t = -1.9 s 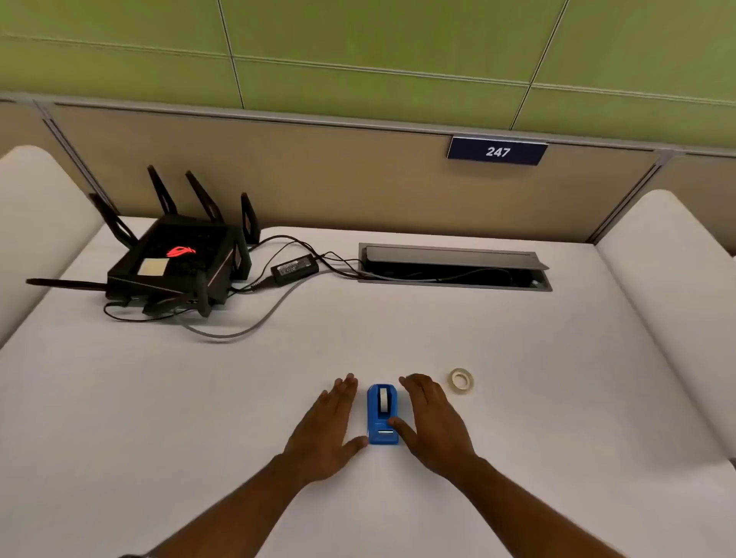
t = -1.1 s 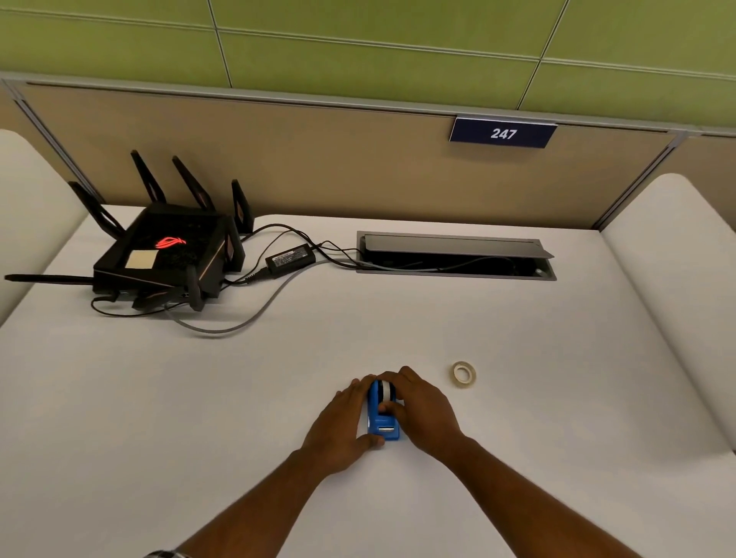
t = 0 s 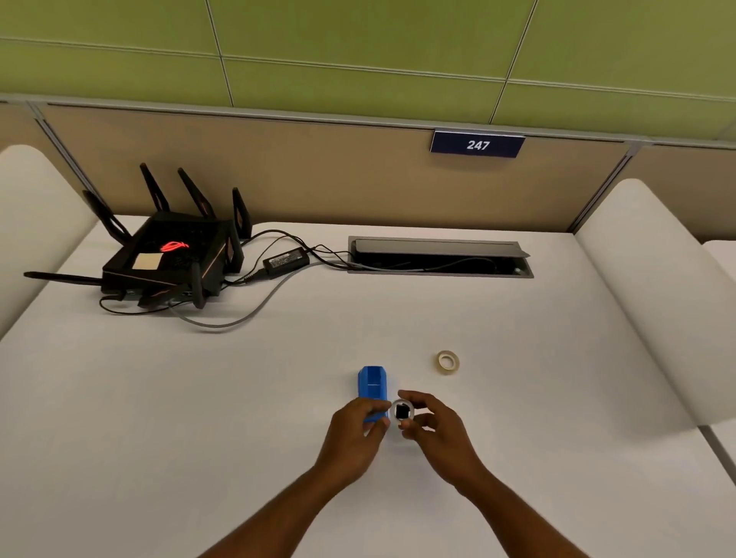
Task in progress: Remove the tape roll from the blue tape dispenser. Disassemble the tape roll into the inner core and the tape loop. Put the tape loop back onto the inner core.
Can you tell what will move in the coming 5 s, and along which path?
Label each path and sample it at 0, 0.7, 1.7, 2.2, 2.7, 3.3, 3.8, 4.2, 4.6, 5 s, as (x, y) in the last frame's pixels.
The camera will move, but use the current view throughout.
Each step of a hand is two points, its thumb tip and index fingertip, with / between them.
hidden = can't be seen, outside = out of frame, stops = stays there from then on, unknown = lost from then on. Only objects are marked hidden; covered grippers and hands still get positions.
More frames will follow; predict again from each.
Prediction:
white tape loop: (401, 411) (437, 442) (472, 452) (485, 437) stops
small black inner core: (401, 411) (438, 443) (463, 463) (462, 461) (454, 447) (429, 401) (429, 399) (433, 396) (426, 406) (408, 408)
beige tape roll: (447, 362) (447, 362) (447, 362) (447, 362) (447, 362) (447, 362) (448, 365) (444, 382) (438, 395) (425, 407)
left hand: (385, 419)/(387, 400) (433, 440)/(425, 431) (450, 450)/(455, 456) (461, 478)/(463, 448) (461, 452)/(455, 438) (439, 403)/(436, 389) (438, 401)/(432, 388) (445, 397)/(435, 373) (439, 407)/(429, 382) (417, 417)/(409, 397)
right hand: (404, 424)/(400, 395) (445, 446)/(439, 422) (481, 455)/(479, 450) (495, 440)/(496, 435) (499, 423)/(498, 427) (450, 382)/(452, 347) (449, 372)/(445, 350) (453, 385)/(447, 370) (441, 401)/(437, 379) (430, 408)/(423, 389)

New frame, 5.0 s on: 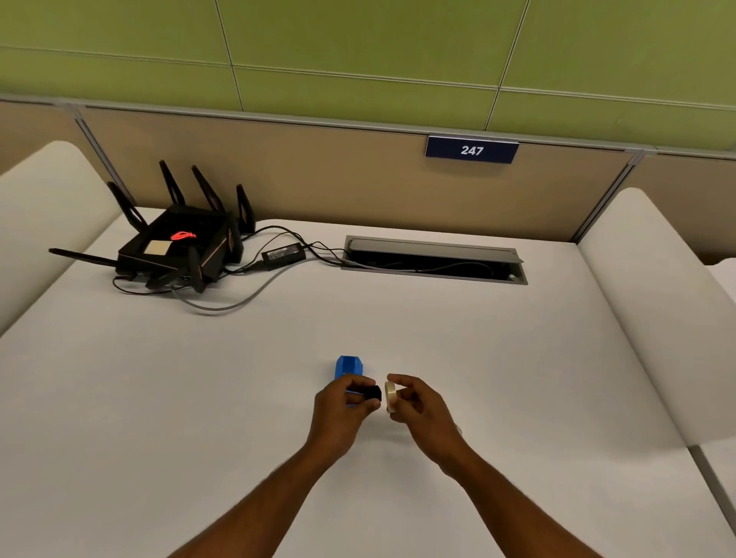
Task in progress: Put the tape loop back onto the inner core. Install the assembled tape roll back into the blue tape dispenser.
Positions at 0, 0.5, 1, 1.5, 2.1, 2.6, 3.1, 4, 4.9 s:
small black inner core: (371, 394) (355, 388) (344, 390) hidden hidden hidden hidden hidden hidden
beige tape roll: (390, 396) (367, 391) (353, 392) (351, 389) (352, 390) (355, 390) (353, 390) (345, 366) (351, 365)
left hand: (379, 403)/(373, 384) (353, 397)/(354, 375) (344, 397)/(341, 380) (345, 395)/(346, 377) (348, 394)/(350, 379) (352, 394)/(353, 379) (346, 395)/(345, 374) (337, 372)/(332, 351) (346, 400)/(337, 355)
right hand: (393, 396)/(388, 377) (365, 396)/(368, 372) (350, 397)/(355, 374) (348, 393)/(354, 372) (346, 395)/(354, 372) (350, 397)/(355, 373) (346, 396)/(354, 372) (338, 380)/(343, 353) (346, 373)/(351, 347)

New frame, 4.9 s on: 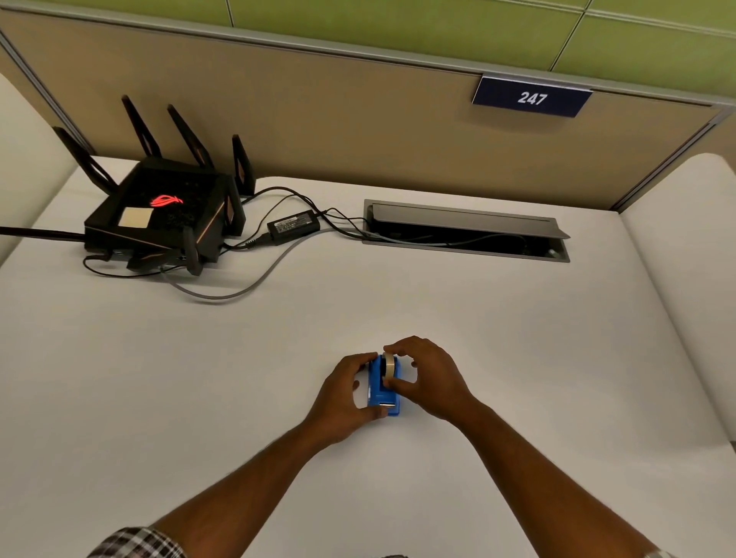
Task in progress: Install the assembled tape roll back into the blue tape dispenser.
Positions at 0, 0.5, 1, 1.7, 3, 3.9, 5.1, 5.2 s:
right hand: (386, 378)/(388, 346) (386, 382)/(387, 349) (383, 383)/(387, 350) (385, 383)/(386, 350) (395, 374)/(386, 390) (390, 380)/(384, 386) (382, 402)/(388, 413) (381, 404)/(385, 412)

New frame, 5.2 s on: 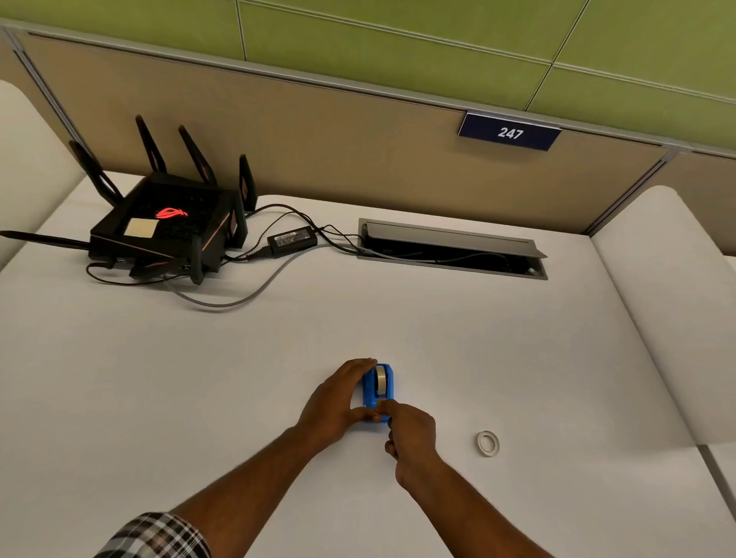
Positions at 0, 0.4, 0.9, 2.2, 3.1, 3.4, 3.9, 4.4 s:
blue tape dispenser: (378, 394) (378, 394) (378, 394) (378, 394) (378, 394) (380, 393) (383, 363) (382, 351)
beige tape roll: (381, 381) (381, 381) (381, 381) (381, 381) (381, 381) (382, 380) (385, 351) (383, 338)
left hand: (384, 414)/(371, 360) (381, 423)/(370, 361) (363, 412)/(369, 360) (387, 406)/(370, 359) (358, 387)/(359, 367) (361, 388)/(373, 370) (372, 346)/(383, 345) (370, 333)/(384, 335)
right hand: (376, 407)/(380, 415) (377, 416)/(383, 425) (377, 418)/(381, 427) (399, 424)/(391, 431) (411, 397)/(403, 391) (402, 397)/(388, 380) (405, 366)/(393, 353) (403, 352)/(392, 340)

